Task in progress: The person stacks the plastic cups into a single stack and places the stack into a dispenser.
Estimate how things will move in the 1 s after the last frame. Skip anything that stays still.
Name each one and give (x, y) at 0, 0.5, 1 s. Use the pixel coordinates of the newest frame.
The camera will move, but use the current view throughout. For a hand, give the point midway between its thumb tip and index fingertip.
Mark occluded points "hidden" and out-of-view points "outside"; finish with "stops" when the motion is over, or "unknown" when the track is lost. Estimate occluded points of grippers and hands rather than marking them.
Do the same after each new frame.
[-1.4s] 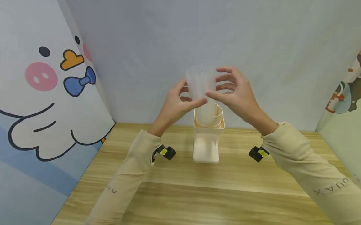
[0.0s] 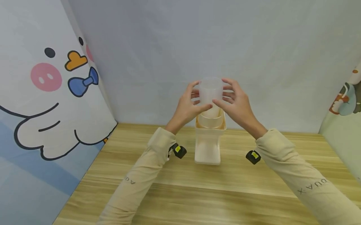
stack of translucent plastic cups: (211, 99) (211, 105) (211, 109)
left hand: (202, 94) (204, 99) (205, 101)
right hand: (213, 90) (213, 95) (212, 101)

